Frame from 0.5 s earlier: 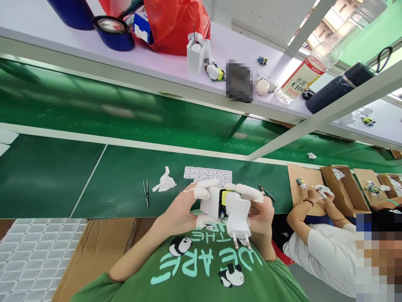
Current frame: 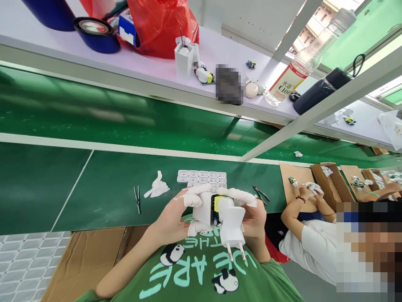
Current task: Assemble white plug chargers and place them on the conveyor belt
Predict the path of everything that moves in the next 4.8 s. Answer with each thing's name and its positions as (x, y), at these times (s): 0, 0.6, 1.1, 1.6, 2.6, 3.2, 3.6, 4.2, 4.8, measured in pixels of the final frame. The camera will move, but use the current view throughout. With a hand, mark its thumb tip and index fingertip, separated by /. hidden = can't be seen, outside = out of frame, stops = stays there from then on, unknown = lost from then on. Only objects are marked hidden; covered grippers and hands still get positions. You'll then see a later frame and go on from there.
white plastic charger shell: (202, 208) (209, 222) (219, 213) (219, 216) (219, 207) (221, 208) (219, 207) (220, 206) (238, 198)
circuit board with white plug cap: (226, 215) (209, 239) (213, 206) (215, 212) (214, 205) (215, 205) (215, 205) (215, 201) (237, 190)
left hand: (209, 226)/(199, 208) (203, 238)/(201, 210) (208, 212)/(216, 199) (213, 215)/(214, 212) (209, 215)/(212, 215) (209, 212)/(212, 211) (212, 210)/(215, 210) (214, 205)/(213, 196) (194, 224)/(193, 213)
right hand: (217, 231)/(225, 194) (221, 246)/(215, 202) (217, 219)/(220, 202) (220, 222)/(216, 217) (218, 211)/(215, 203) (219, 213)/(215, 205) (219, 210)/(217, 201) (217, 210)/(213, 205) (237, 204)/(236, 199)

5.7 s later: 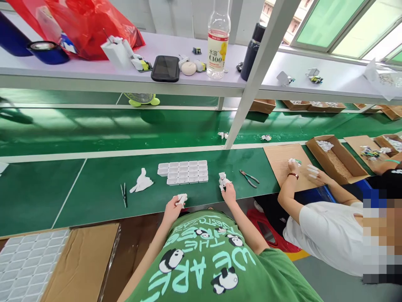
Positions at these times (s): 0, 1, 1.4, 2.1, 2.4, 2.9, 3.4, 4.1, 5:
white plastic charger shell: (223, 183) (203, 194) (186, 193) (121, 167) (107, 157) (128, 126) (177, 121) (150, 126) (150, 126)
circuit board with white plug cap: (222, 176) (192, 187) (176, 189) (124, 150) (112, 142) (106, 107) (172, 112) (144, 117) (144, 117)
circuit board with white plug cap: (266, 138) (266, 138) (266, 138) (266, 138) (266, 138) (266, 138) (266, 138) (204, 119) (201, 146)
left hand: (184, 201)/(185, 196) (195, 203)/(194, 194) (180, 205)/(175, 189) (148, 187)/(132, 169) (128, 179)/(118, 162) (158, 190)/(165, 181) (166, 193)/(172, 187) (170, 192)/(172, 188) (173, 190)/(170, 183)
right hand: (223, 186)/(222, 185) (202, 208)/(211, 184) (189, 207)/(187, 187) (149, 166)/(151, 170) (137, 159)/(141, 164) (188, 163)/(195, 157) (197, 141)/(200, 135) (212, 141)/(211, 138) (217, 157)/(217, 154)

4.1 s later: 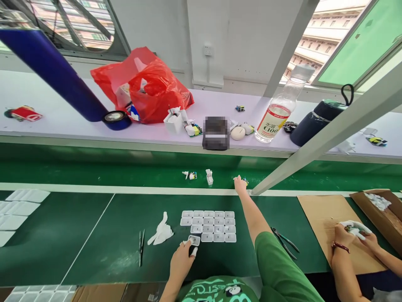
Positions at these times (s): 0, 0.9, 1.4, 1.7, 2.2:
white plastic charger shell: (194, 240) (190, 244) (185, 244) (189, 260) (168, 299)
circuit board with white plug cap: (242, 180) (238, 201) (246, 196) (243, 250) (240, 267)
left hand: (188, 254)/(190, 244) (192, 251)/(188, 239) (192, 252)/(187, 235) (192, 276)/(191, 238) outside/(183, 262)
right hand: (237, 184)/(235, 180) (243, 208)/(243, 203) (235, 204)/(237, 198) (225, 291)/(222, 238) outside/(199, 277)

